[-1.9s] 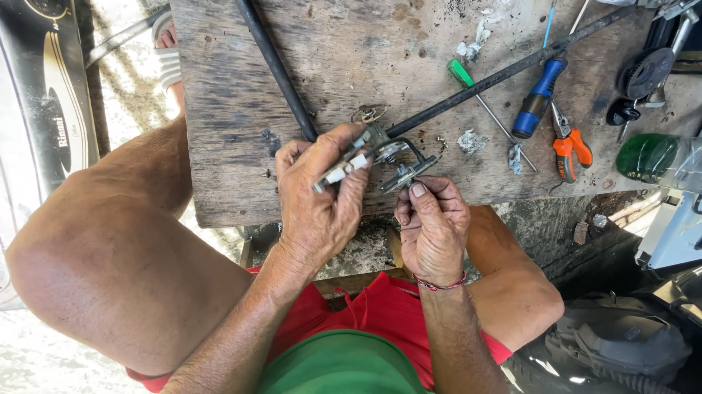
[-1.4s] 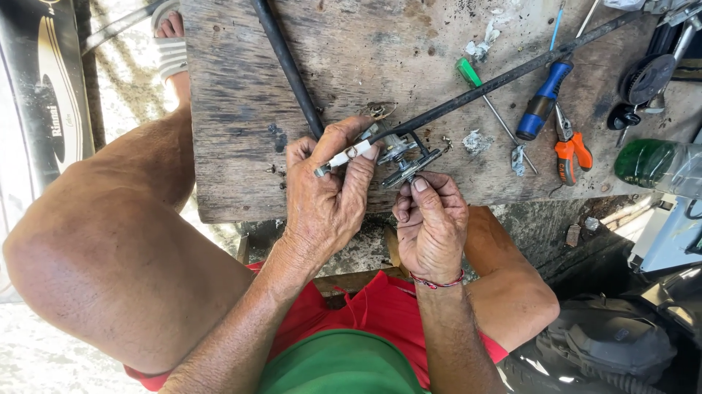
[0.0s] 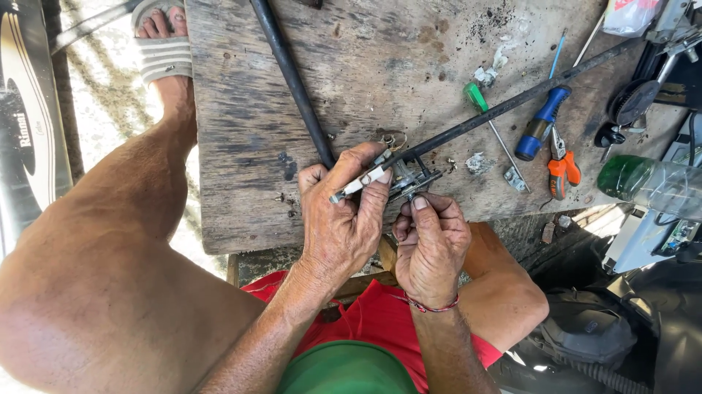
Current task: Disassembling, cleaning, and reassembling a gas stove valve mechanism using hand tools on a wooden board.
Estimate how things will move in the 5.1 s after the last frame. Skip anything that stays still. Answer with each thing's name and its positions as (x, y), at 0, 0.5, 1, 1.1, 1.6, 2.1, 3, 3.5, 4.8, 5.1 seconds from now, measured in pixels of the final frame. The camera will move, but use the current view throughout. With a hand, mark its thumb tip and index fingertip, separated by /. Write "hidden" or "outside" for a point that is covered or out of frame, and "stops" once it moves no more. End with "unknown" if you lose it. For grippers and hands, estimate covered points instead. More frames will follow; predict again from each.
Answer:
left hand: (386, 170)/(387, 148) (382, 170)/(384, 149) (399, 210)/(390, 152) (390, 217)/(388, 152) (395, 201)/(389, 159) (401, 197)/(393, 181) (412, 199)/(399, 178) (405, 195)/(396, 172) (404, 197)/(391, 183) (405, 196)/(395, 180)
right hand: (416, 199)/(418, 201) (419, 200)/(423, 202) (417, 192)/(417, 194) (415, 193)/(417, 195) (406, 189)/(406, 190) (426, 196)/(417, 185) (413, 163)/(410, 153) (443, 210)/(437, 198) (461, 173)/(467, 166) (458, 192)/(460, 185)

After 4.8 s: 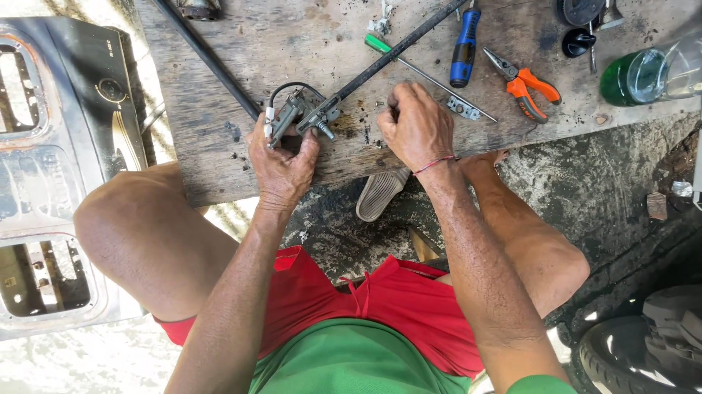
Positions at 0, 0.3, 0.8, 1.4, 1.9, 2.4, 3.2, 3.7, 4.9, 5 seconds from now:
small screw: hidden (394, 122) (339, 119) (333, 116) (333, 114) (336, 116) hidden hidden (369, 104) hidden
right hand: (389, 112)/(394, 105) (383, 125)/(381, 118) (344, 122)/(342, 117) (340, 119)/(338, 116) (340, 117)/(339, 114) (342, 121)/(341, 116) (341, 117)/(341, 119) (341, 114)/(338, 123) (371, 112)/(372, 110) (374, 106)/(374, 98)

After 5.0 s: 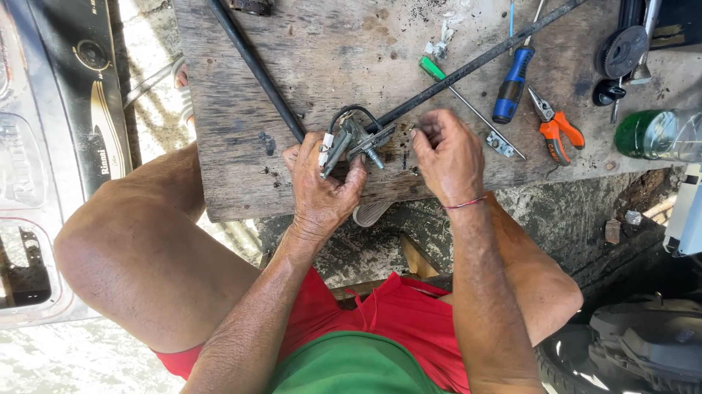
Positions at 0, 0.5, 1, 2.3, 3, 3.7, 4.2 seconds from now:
small metal plate with holes: (500, 143) (500, 143) (500, 143) (437, 184) (387, 181) (375, 160) (376, 161)
right hand: (419, 133)/(421, 125) (526, 91)/(516, 84) (522, 151)/(517, 139) (457, 190)/(455, 175) (387, 192)/(396, 181) (376, 173)/(388, 163) (378, 172)/(385, 165)

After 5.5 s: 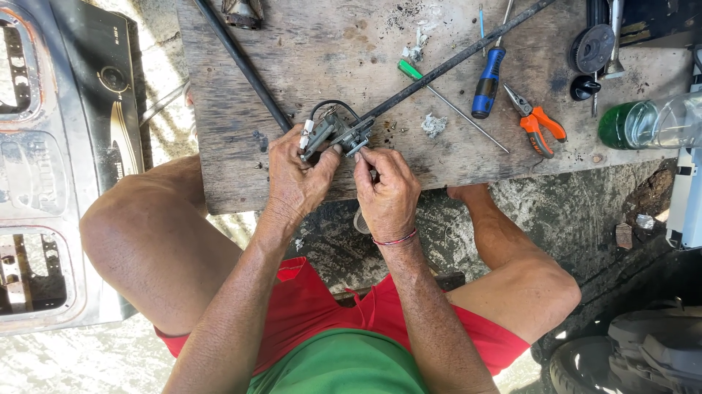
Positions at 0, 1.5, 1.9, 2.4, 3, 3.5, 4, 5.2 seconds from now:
left hand: (338, 149)/(329, 155) (336, 150)/(326, 157) (341, 144)/(331, 153) (333, 147)/(328, 156) (335, 146)/(321, 157) (350, 154)/(327, 147) stops
right hand: (360, 155)/(359, 155) (354, 151)/(357, 136) (350, 155)/(357, 135) (348, 154)/(357, 135) (347, 154)/(359, 135) (353, 156)/(376, 140) (366, 161)/(375, 135) (362, 140)/(362, 126)

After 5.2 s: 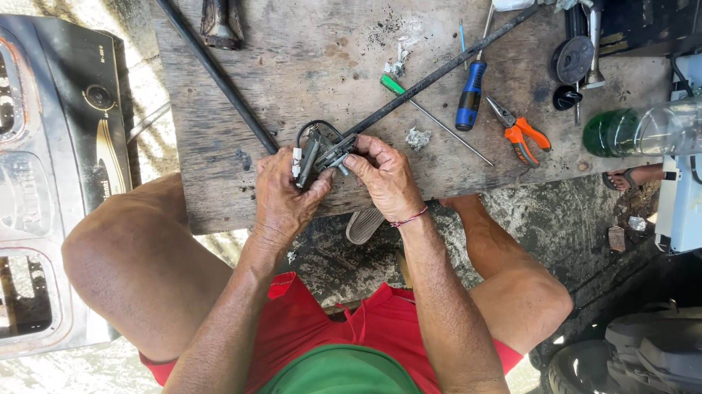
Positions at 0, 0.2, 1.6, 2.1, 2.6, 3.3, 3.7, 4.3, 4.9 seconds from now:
small screw: hidden hidden hidden hidden hidden (388, 144) (369, 158) (353, 155) (348, 151)

